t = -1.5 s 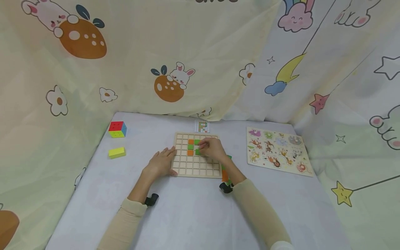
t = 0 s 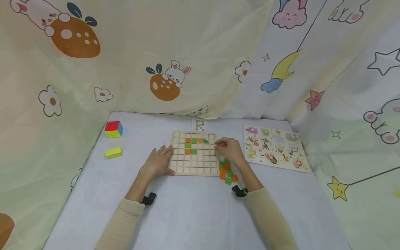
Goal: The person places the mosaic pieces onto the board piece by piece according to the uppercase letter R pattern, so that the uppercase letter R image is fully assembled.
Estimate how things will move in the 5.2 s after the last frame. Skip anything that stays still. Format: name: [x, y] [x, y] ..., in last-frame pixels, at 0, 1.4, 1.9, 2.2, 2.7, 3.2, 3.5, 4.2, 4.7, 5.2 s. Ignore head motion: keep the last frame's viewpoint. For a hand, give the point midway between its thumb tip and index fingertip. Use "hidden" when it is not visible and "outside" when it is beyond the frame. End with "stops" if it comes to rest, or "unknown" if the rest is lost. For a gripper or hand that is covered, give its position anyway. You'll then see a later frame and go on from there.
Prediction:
orange square tile: [227, 167] [229, 168] [229, 166] [225, 160] [210, 152] [201, 151] stops
right hand: [216, 146] [230, 167] [230, 164] [226, 157] [211, 150] [203, 148] [201, 148] [209, 143] [221, 145] [226, 151]

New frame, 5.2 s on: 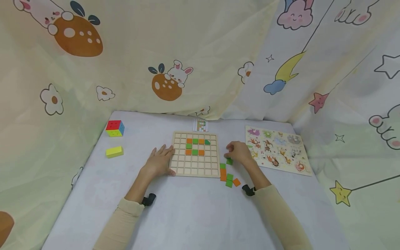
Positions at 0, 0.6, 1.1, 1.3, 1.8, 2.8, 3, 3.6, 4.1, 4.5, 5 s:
dark green corner tile: [227, 156] [227, 157] [223, 152] [221, 151] [215, 150] [207, 153] stops
right hand: [227, 152] [229, 154] [224, 149] [222, 148] [217, 147] [208, 149] [207, 148] [208, 149] [211, 147] [215, 152] [224, 164]

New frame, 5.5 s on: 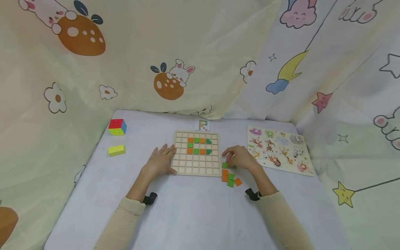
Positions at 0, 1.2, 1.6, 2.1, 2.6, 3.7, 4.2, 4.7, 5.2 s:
light green square tile: [225, 165] [211, 146] stops
light green square tile: [234, 167] [234, 167] [234, 167] [234, 167] [234, 167] [233, 166] [232, 165] [223, 160] [209, 155]
right hand: [226, 162] [214, 140] [211, 143] [213, 143] [222, 143] [232, 161] [233, 165] [224, 157] [211, 151]

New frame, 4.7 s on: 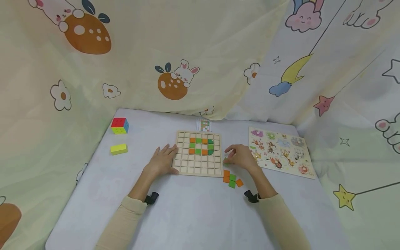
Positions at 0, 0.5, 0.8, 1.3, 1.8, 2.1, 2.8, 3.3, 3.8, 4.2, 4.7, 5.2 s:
light green square tile: [226, 161] [212, 156] [204, 154] [194, 156] stops
orange square tile: [227, 174] [227, 174] [227, 174] [227, 174] [227, 174] [227, 174] [227, 174] [227, 174] [227, 174] [227, 168] [211, 159] [201, 156]
right hand: [226, 158] [214, 152] [206, 152] [196, 152] [194, 154] [196, 154] [216, 157] [225, 169] [228, 169] [226, 163] [212, 153] [202, 152]

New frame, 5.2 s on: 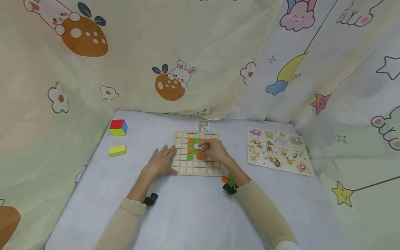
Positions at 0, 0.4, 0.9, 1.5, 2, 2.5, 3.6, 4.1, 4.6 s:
light green square tile: [231, 177] [231, 177] [231, 177] [231, 177] [231, 177] [231, 177] [217, 165] [204, 163] [203, 164]
right hand: [200, 151] [197, 154] [201, 154] [216, 155] [228, 170] [232, 177] [217, 162] [206, 157] [204, 160]

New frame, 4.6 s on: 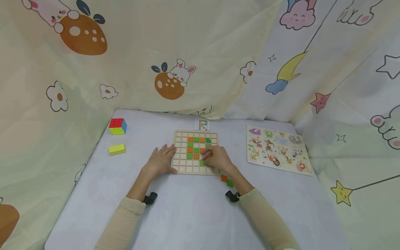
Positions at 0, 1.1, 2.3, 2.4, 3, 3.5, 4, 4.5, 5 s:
orange square tile: [224, 178] [223, 179] [209, 165] [205, 163] [190, 160] stops
right hand: [204, 159] [224, 180] [209, 163] [207, 160] [191, 158] [190, 161] [200, 157] [218, 158] [230, 180]

